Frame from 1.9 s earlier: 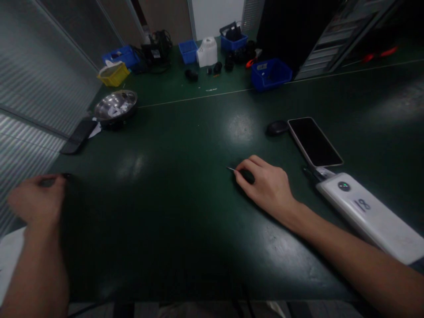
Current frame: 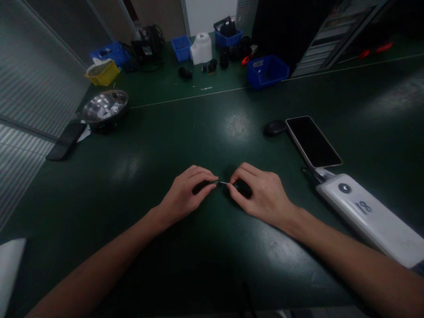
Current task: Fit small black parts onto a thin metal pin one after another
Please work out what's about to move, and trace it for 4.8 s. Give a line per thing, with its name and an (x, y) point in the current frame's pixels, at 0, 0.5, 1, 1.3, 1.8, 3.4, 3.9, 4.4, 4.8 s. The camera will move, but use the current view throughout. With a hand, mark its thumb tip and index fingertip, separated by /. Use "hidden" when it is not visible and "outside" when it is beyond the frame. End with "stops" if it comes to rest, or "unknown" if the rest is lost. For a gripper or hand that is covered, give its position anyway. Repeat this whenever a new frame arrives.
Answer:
small black part: (217, 183) (219, 186) (221, 189) (222, 190) (226, 182) hidden hidden hidden hidden
left hand: (214, 188)/(219, 181) (214, 191)/(220, 184) (214, 193)/(223, 187) (217, 195)/(226, 190) (212, 191)/(228, 178) unknown

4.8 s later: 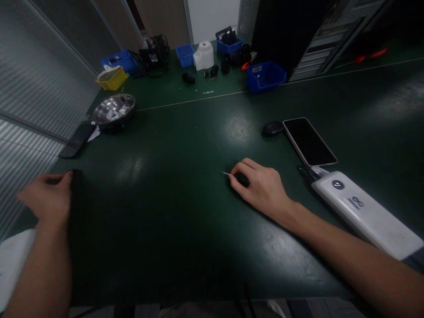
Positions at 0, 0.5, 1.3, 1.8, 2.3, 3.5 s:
small black part: (76, 172) (75, 173) (217, 179) (218, 180) (218, 181) (223, 179)
left hand: (74, 173)/(67, 182) (75, 175)/(66, 182) (215, 187)/(214, 185) (211, 187)/(217, 182) (213, 186)/(219, 179) (212, 187)/(225, 175)

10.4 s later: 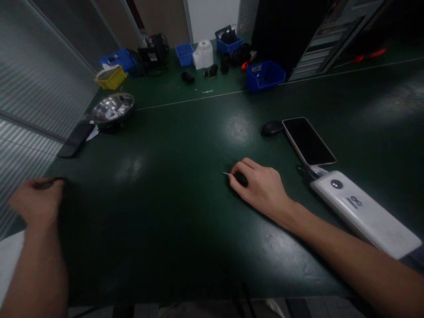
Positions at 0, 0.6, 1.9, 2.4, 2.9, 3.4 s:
black-handled metal pin: (238, 177) (238, 176) (236, 181) stops
small black part: (65, 181) (207, 174) (217, 177) (217, 180) (219, 183) (220, 182)
left hand: (64, 181)/(53, 184) (201, 180)/(203, 177) (211, 180)/(218, 175) (213, 183)/(220, 178) (212, 186)/(221, 180) (213, 186)/(223, 180)
right hand: (232, 176)/(234, 176) (232, 175)/(234, 176) (228, 180)/(231, 180) (227, 182)/(228, 181) stops

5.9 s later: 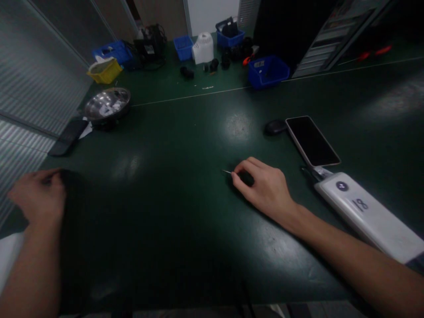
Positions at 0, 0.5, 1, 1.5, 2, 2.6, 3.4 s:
black-handled metal pin: (242, 177) (242, 177) (241, 176) (240, 178) (238, 182) (236, 185) (239, 180)
small black part: hidden (65, 173) (92, 163) (219, 174) (219, 177) (220, 181) (222, 176)
right hand: (235, 174)/(236, 175) (235, 175)/(236, 176) (235, 175)/(237, 176) (234, 177)/(236, 177) (231, 180)/(232, 180) (229, 184)/(229, 184) (232, 179)/(232, 178)

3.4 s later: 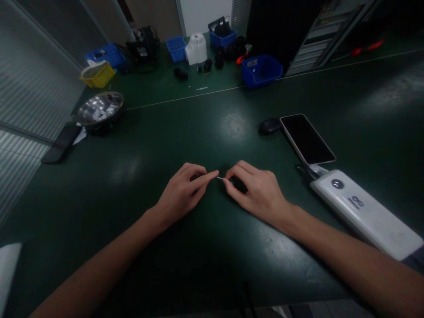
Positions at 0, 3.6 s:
left hand: (205, 185)/(218, 172) (100, 160)/(95, 160)

